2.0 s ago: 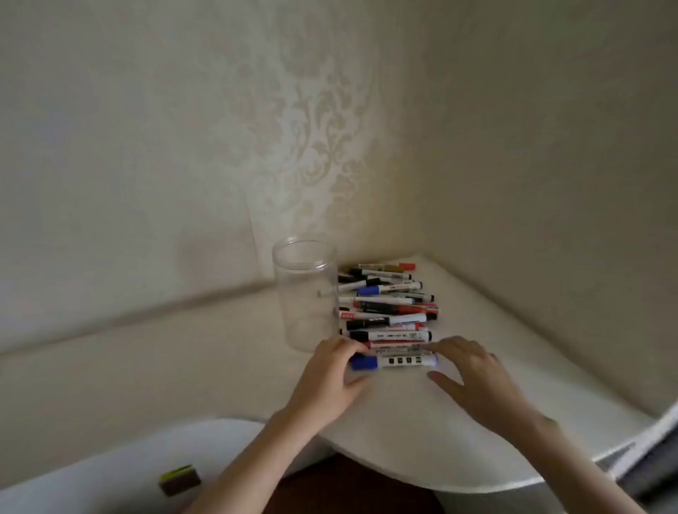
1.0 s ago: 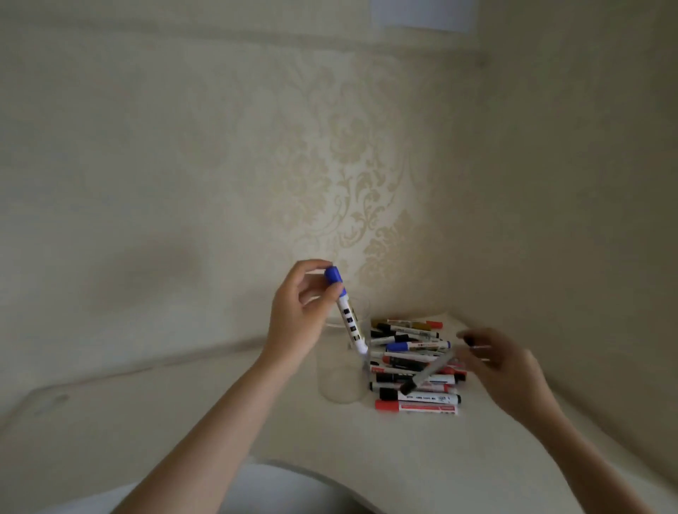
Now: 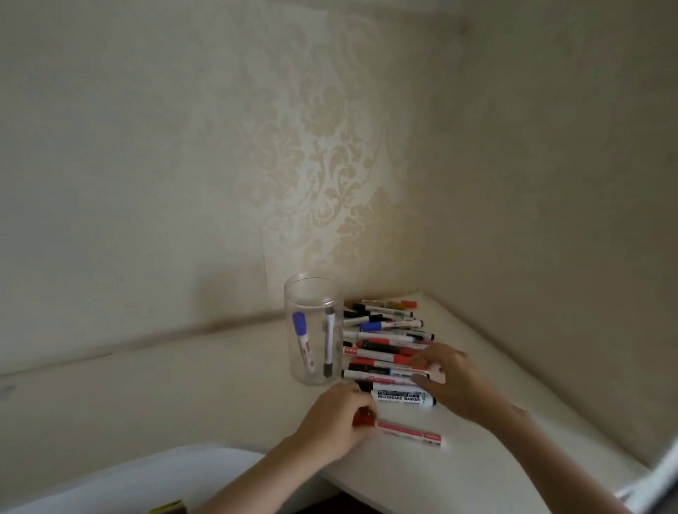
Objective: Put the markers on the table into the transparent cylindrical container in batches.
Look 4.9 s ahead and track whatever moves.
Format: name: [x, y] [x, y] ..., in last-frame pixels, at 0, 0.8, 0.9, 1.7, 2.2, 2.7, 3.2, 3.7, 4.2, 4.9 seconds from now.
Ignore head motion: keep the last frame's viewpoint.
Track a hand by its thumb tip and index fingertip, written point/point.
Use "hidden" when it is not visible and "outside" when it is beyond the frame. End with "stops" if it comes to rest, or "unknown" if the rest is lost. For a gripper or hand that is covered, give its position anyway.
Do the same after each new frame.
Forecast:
red-capped marker with red label: [400, 429] [307, 259] [296, 266] [317, 347] [317, 347] hidden hidden hidden hidden hidden
black-capped whiteboard marker: [397, 396] [395, 412] [397, 396] [385, 266] [325, 341] stops
black-capped white marker: [394, 387] [394, 387] [394, 387] [319, 251] [312, 341] [312, 341] [312, 341] hidden hidden hidden
pair of black and red-tipped white markers: hidden hidden hidden [389, 379] [389, 379] [389, 379] [389, 392] [365, 374] [351, 282] [301, 274]
pair of red-capped markers: hidden hidden hidden hidden hidden [393, 359] [390, 364] [391, 365] [408, 329] [364, 240]
left hand: [384, 427]/[381, 416] [300, 241]/[292, 222] [295, 246]/[292, 231] [293, 250]/[295, 242] [313, 286]/[314, 273] [379, 378]/[384, 363] [376, 399]/[383, 373] [352, 367]/[349, 360] [329, 272]/[327, 259] [298, 262]/[297, 251]
right hand: [411, 374]/[407, 362] [417, 406]/[403, 388] [418, 401]/[404, 384] [402, 230]/[415, 217] [322, 277]/[327, 274] [408, 371]/[401, 358] [408, 368]/[407, 360] [409, 374]/[405, 367] [434, 333]/[428, 323] [379, 228]/[381, 218]

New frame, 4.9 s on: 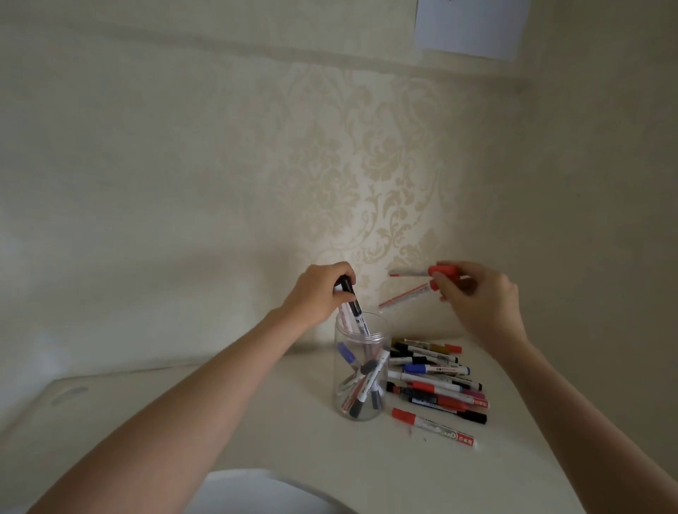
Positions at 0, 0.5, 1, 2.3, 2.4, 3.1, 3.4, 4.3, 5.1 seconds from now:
pair of black and red-tipped white markers: [353, 309] [349, 358] hidden hidden hidden hidden hidden hidden hidden
pair of red-capped markers: [422, 284] [368, 325] [353, 332] [353, 332] [353, 332] hidden hidden hidden hidden
red-capped white marker: [432, 427] [432, 427] [432, 427] [348, 304] [346, 318] hidden hidden hidden hidden
pair of red and dark-barreled markers: [428, 397] [428, 397] [428, 397] [435, 298] [410, 302] [363, 323] [361, 351] hidden hidden
thick white marker with black cap: hidden hidden hidden [418, 394] [418, 394] [418, 394] [418, 394] [414, 420] [439, 361]
pair of orange-capped and slim black markers: hidden hidden hidden [446, 408] [446, 408] [446, 408] [446, 408] [453, 410] [499, 406]
left hand: [350, 298]/[350, 287] [339, 300]/[343, 299] [413, 400]/[420, 388] [350, 284]/[354, 274] [351, 295]/[352, 288] [341, 297]/[351, 299] [349, 302]/[358, 304] [413, 400]/[431, 381] [445, 352]/[446, 346]
right hand: [435, 273]/[436, 263] [364, 308]/[370, 306] [453, 375]/[449, 370] [442, 301]/[431, 299] [421, 298]/[411, 294] [357, 311]/[362, 307] [371, 295]/[374, 286] [455, 421]/[449, 403] [507, 410]/[492, 395]

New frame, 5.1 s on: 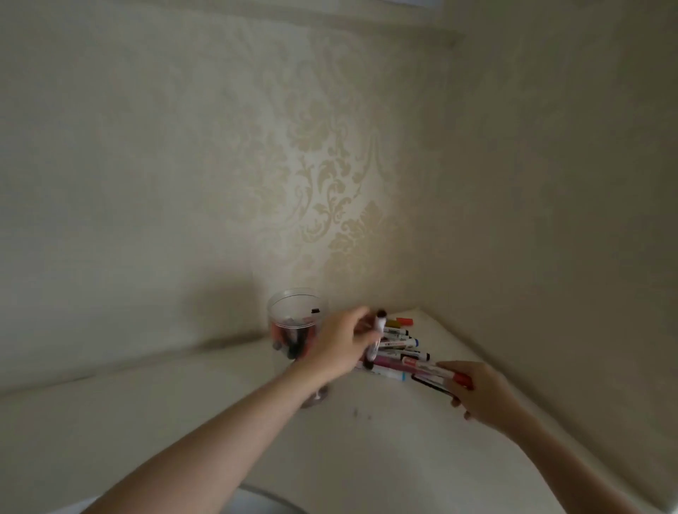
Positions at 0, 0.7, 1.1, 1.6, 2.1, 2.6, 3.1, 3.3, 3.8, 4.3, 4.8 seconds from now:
thick white marker with black cap: [375, 339] [277, 296] hidden hidden hidden hidden hidden hidden hidden hidden hidden
pair of orange-capped and slim black markers: [436, 377] [321, 271] [303, 300] [303, 318] hidden hidden hidden hidden hidden hidden hidden
pink marker: [394, 364] [394, 364] [394, 364] [394, 364] [394, 364] [394, 364] [380, 361] [400, 356] [337, 291] [324, 311] [321, 332]
white marker with light blue end: [383, 372] [383, 372] [383, 372] [383, 372] [383, 372] [383, 372] [376, 368] [392, 342] [322, 293] [307, 306] [301, 313]
left hand: [381, 330]/[382, 323] [278, 280]/[283, 259] [293, 297]/[293, 299] [272, 297]/[278, 293] [275, 299]/[270, 286] [310, 292]/[299, 263] [325, 329]/[297, 285] [325, 349]/[296, 288] [303, 286]/[304, 268] [308, 291]/[311, 276] [306, 299]/[300, 300]
right hand: [447, 380]/[434, 366] [319, 260]/[332, 257] [294, 297]/[314, 295] [299, 280]/[313, 278] [301, 305]/[298, 286] [372, 377]/[385, 351] [392, 373]/[386, 358] [424, 337]/[420, 350] [323, 262]/[327, 261] [317, 284]/[323, 278] [304, 310]/[322, 309]

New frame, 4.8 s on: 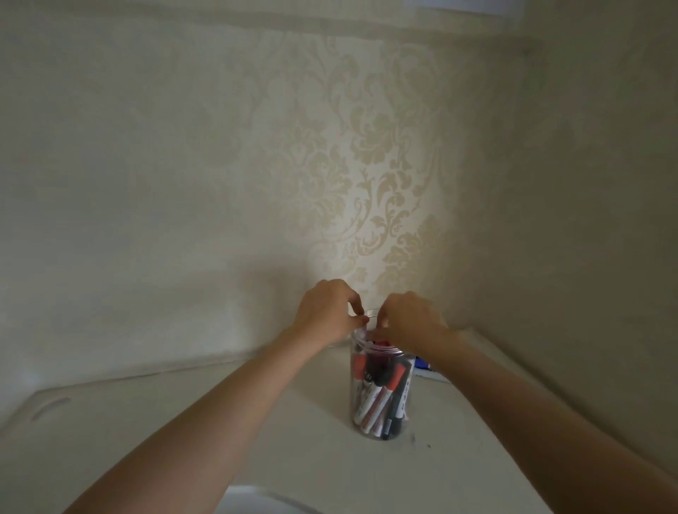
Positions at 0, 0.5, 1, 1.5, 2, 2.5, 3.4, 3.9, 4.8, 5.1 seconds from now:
white marker with black cap and lettering: hidden hidden hidden hidden [401, 278] [371, 332] hidden hidden hidden hidden
blue-capped marker with red and gold label: [439, 367] [439, 370] [440, 373] [484, 376] [501, 315] [431, 292] [386, 262] [391, 281] [453, 282] [447, 266]
black-capped white marker: hidden hidden hidden hidden [486, 325] [415, 337] [393, 324] [395, 336] [385, 327] [383, 345]
slim white marker with black cap: hidden hidden hidden [467, 372] [471, 308] [432, 328] [381, 291] [395, 313] [452, 301] [425, 300]
left hand: [368, 314]/[362, 315] [455, 330]/[456, 334] [451, 408]/[447, 382] [469, 394]/[469, 401] [401, 267]/[382, 243] [373, 309]/[374, 292] [380, 322]/[364, 273] [404, 324]/[368, 274] [397, 313]/[399, 294] [390, 341]/[393, 327]
right hand: [365, 326]/[382, 325] [459, 378]/[459, 344] [440, 389]/[457, 376] [470, 400]/[475, 408] [482, 333]/[490, 350] [434, 311]/[443, 319] [380, 270]/[396, 276] [386, 291]/[405, 299] [454, 301]/[449, 297] [446, 279]/[445, 277]

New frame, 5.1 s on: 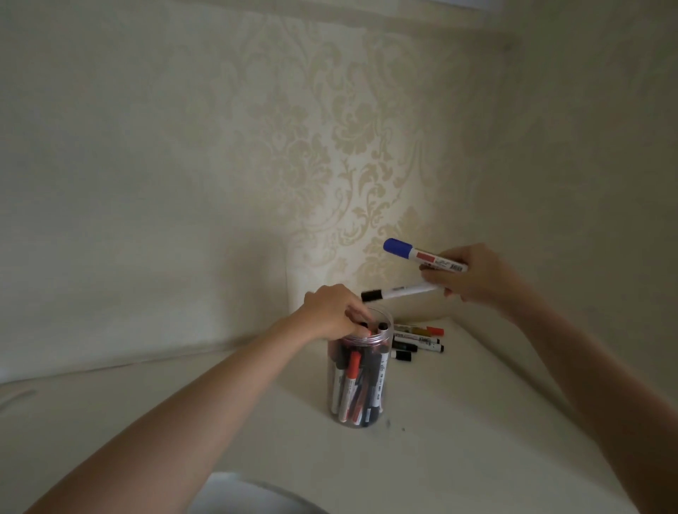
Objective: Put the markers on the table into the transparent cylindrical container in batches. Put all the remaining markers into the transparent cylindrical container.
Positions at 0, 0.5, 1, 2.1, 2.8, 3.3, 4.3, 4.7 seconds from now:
transparent cylindrical container: [359, 370] [359, 370] [359, 370] [359, 370] [342, 365] [339, 362] [343, 362] [357, 367]
blue-capped marker with red and gold label: [425, 256] [385, 260] [410, 236] [380, 319] [360, 331] hidden hidden hidden
slim white marker with black cap: [403, 290] [395, 305] [354, 286] [336, 310] [330, 317] hidden hidden hidden
left hand: [368, 330]/[372, 316] [363, 299]/[367, 290] [359, 287]/[358, 276] [342, 283]/[336, 275] [340, 305]/[340, 304] [335, 314]/[351, 304] [346, 352]/[359, 330] [348, 325]/[362, 331]
right hand: [424, 269]/[423, 267] [390, 269]/[395, 266] [408, 233]/[421, 263] [377, 283]/[384, 305] [344, 345]/[361, 307] [343, 319]/[350, 315] [314, 382]/[361, 327] [338, 394]/[364, 339]

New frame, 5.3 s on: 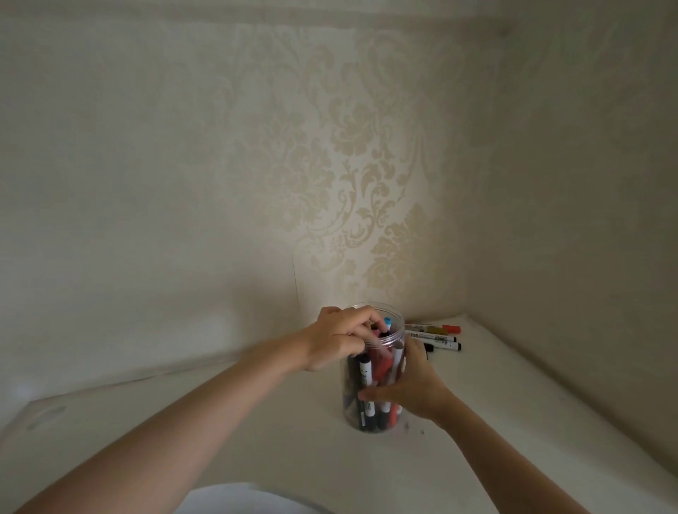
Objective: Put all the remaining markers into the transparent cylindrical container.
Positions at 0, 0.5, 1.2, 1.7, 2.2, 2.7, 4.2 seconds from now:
transparent cylindrical container: [374, 370] [373, 366] [376, 353] [381, 356] [391, 380] stops
black-capped printed white marker: hidden hidden hidden [423, 362] [454, 358] [439, 279] [362, 300]
bunch of yellow and white markers: [432, 332] [432, 332] [435, 325] [427, 351] [428, 332] [429, 298] [389, 309]
slim black-capped white marker: hidden hidden hidden hidden [460, 391] [471, 403] [471, 403]
all-black marker: hidden hidden hidden hidden [449, 395] [442, 408] [442, 408]
left hand: [355, 352]/[386, 339] [358, 334]/[367, 317] [368, 351]/[356, 334] [380, 354]/[367, 337] [385, 371]/[372, 346] [373, 325]/[370, 306] [368, 304]/[370, 260]
right hand: [357, 397]/[380, 336] [370, 395]/[386, 336] [400, 352]/[414, 320] [429, 373]/[429, 345] [461, 376]/[461, 359] [447, 292]/[452, 304] [382, 287]/[383, 286]

